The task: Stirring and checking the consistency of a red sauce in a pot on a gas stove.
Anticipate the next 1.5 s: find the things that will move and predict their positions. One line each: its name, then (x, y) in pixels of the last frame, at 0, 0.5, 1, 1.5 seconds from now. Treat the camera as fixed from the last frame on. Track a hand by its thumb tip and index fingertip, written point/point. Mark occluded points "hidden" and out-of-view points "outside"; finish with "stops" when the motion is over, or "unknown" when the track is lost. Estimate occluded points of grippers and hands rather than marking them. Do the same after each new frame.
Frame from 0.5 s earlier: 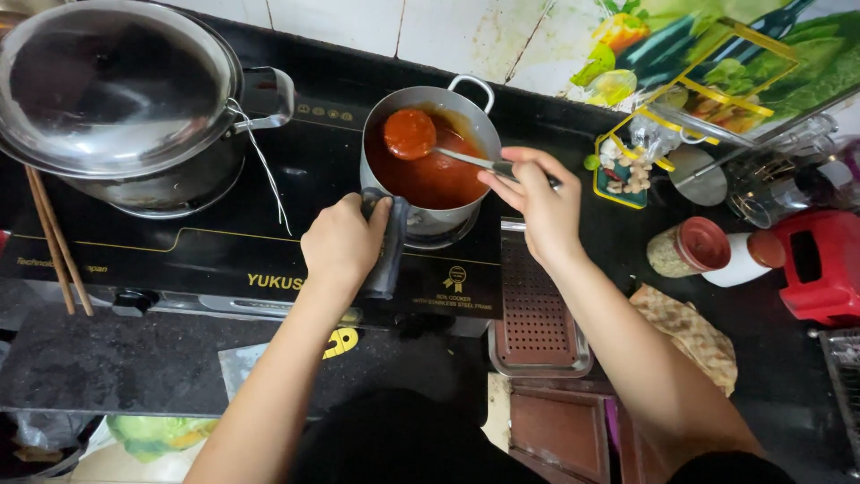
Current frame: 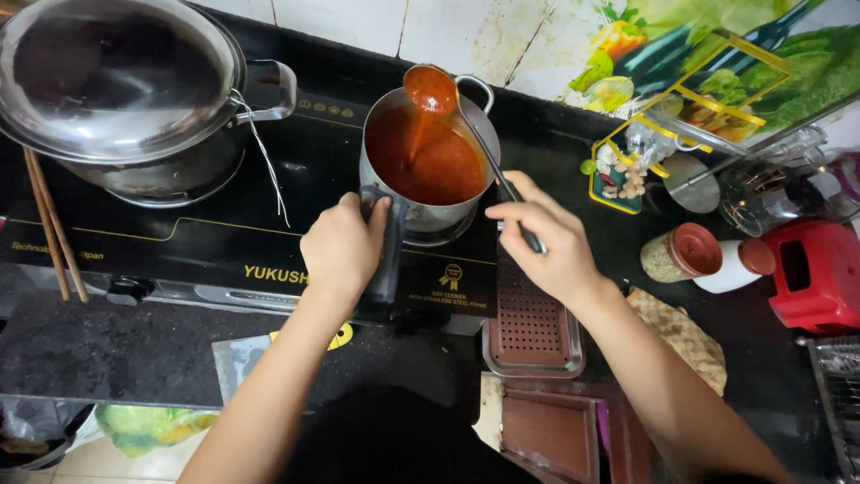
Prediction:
metal ladle with black handle: (478, 141) (488, 183) (497, 202) (478, 187)
dark gray pot holder: (386, 249) (332, 333) (255, 307) (263, 298)
left hand: (385, 200)/(362, 215) (337, 287)/(310, 294) (252, 292)/(224, 289) (245, 307)/(249, 289)
right hand: (505, 226)/(497, 211) (504, 269)/(504, 263) (506, 260)/(507, 240) (488, 231)/(494, 211)

